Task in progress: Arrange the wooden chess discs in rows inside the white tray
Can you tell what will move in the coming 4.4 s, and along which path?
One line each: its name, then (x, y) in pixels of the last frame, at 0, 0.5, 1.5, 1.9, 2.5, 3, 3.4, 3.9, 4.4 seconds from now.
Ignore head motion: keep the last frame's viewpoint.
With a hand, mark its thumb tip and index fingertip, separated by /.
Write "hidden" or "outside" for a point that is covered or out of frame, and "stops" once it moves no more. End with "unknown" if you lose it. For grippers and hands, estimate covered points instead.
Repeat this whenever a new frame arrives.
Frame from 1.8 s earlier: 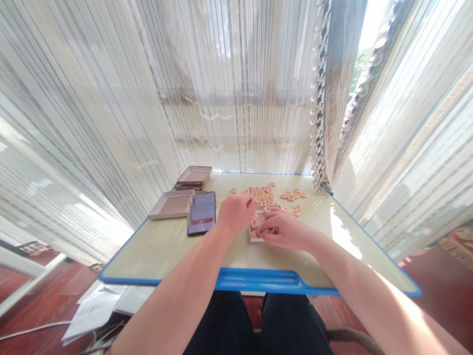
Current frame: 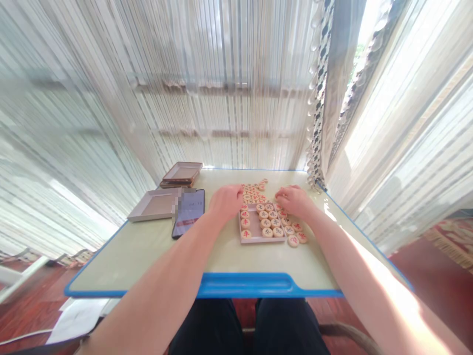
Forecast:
round wooden chess disc with red character: hidden hidden (284, 204) (282, 203) (270, 193) (260, 201) (258, 206) (246, 223) (245, 222)
left hand: (237, 195)/(243, 196) (239, 196)/(243, 197) (239, 195)/(244, 197) (240, 196)/(245, 198) (256, 198)/(257, 197) (261, 201)/(258, 209) (247, 191)/(249, 194) (239, 185)/(241, 191) (240, 187)/(242, 192)
right hand: (280, 196)/(275, 198) (283, 198)/(279, 198) (287, 204)/(282, 201) (282, 203)/(278, 202) (271, 194)/(271, 190) (261, 208)/(258, 200) (259, 211)/(254, 204) (246, 241)/(243, 231) (246, 241)/(243, 234)

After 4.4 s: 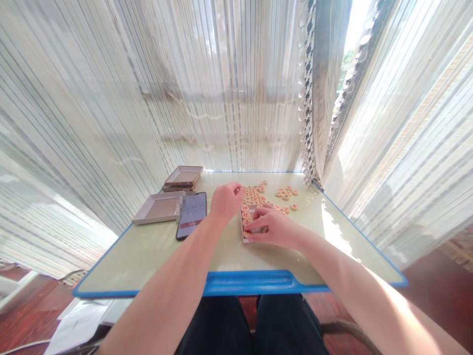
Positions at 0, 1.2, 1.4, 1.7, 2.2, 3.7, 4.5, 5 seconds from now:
round wooden chess disc with red character: hidden hidden hidden hidden (278, 203) (253, 216) stops
left hand: (241, 189)/(243, 194) (245, 195)/(246, 202) (245, 197)/(246, 203) (246, 199)/(248, 202) (242, 200)/(249, 202) (245, 203)/(253, 205) stops
right hand: (248, 240)/(245, 234) (279, 204)/(275, 201) (283, 205)/(279, 205) (282, 203)/(279, 201) (277, 204)/(277, 205) (254, 222)/(255, 223) stops

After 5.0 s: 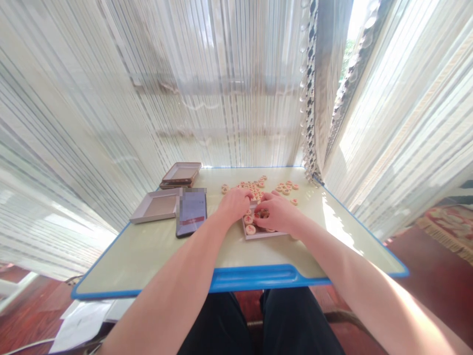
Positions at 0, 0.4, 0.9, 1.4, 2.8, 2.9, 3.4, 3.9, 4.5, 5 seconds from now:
right hand: (255, 218)/(256, 217) (256, 217)/(256, 216) (256, 213)/(254, 212) (256, 212)/(255, 214) (255, 211)/(252, 208) (255, 211)/(252, 208) (254, 208)/(254, 207) stops

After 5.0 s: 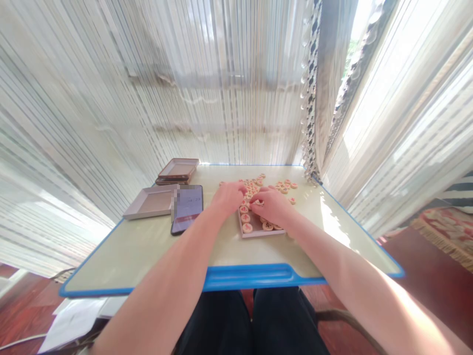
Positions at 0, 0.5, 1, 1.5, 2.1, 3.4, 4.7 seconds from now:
right hand: (253, 204)/(250, 204) (254, 209)/(250, 209) (252, 215)/(252, 216) (256, 205)/(254, 208) (285, 195)/(280, 195) (290, 199)/(284, 199) (287, 201)/(285, 199)

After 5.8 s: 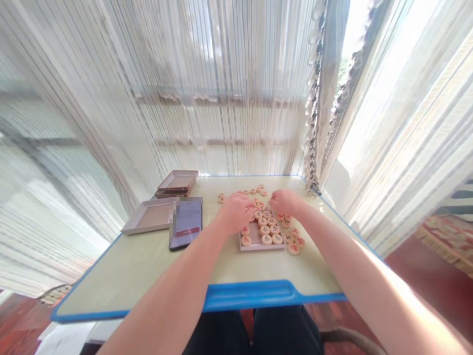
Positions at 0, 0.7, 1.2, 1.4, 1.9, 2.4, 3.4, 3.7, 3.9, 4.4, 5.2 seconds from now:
left hand: (250, 207)/(256, 211) (254, 212)/(254, 221) (255, 211)/(259, 218) (255, 211)/(259, 217) (255, 211)/(259, 216) (256, 212)/(259, 218) (234, 204)/(242, 204) (235, 204)/(242, 205) (235, 203)/(242, 203) (237, 202)/(241, 207) (251, 193)/(249, 201)
right hand: (272, 200)/(272, 204) (277, 200)/(274, 202) (271, 214)/(268, 213) (270, 213)/(267, 212) (271, 212)/(266, 211) (269, 212)/(268, 211) (253, 200)/(249, 202) (255, 198)/(253, 195) (259, 197)/(255, 194) (252, 200)/(254, 201) (253, 202)/(246, 192)

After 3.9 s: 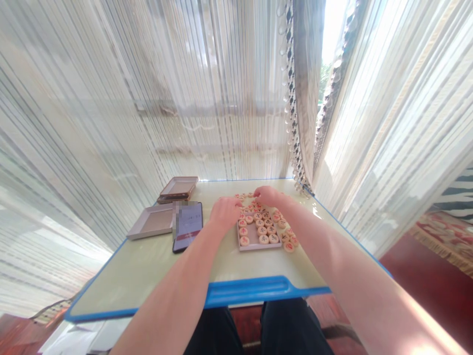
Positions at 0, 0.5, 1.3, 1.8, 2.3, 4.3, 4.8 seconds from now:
round wooden chess disc with red character: (256, 198) (252, 200) (248, 198) (249, 201) (249, 218) stops
left hand: (234, 206)/(241, 206) (236, 205)/(240, 210) (248, 196)/(248, 204) (249, 199)/(247, 205) (235, 209)/(242, 210) (224, 208)/(234, 201) (234, 206)/(241, 205)
right hand: (258, 200)/(253, 197) (251, 203)/(252, 203) (250, 204)/(244, 195) (250, 204)/(246, 199) (250, 219)/(247, 213) (274, 206)/(265, 204) (269, 206)/(262, 205)

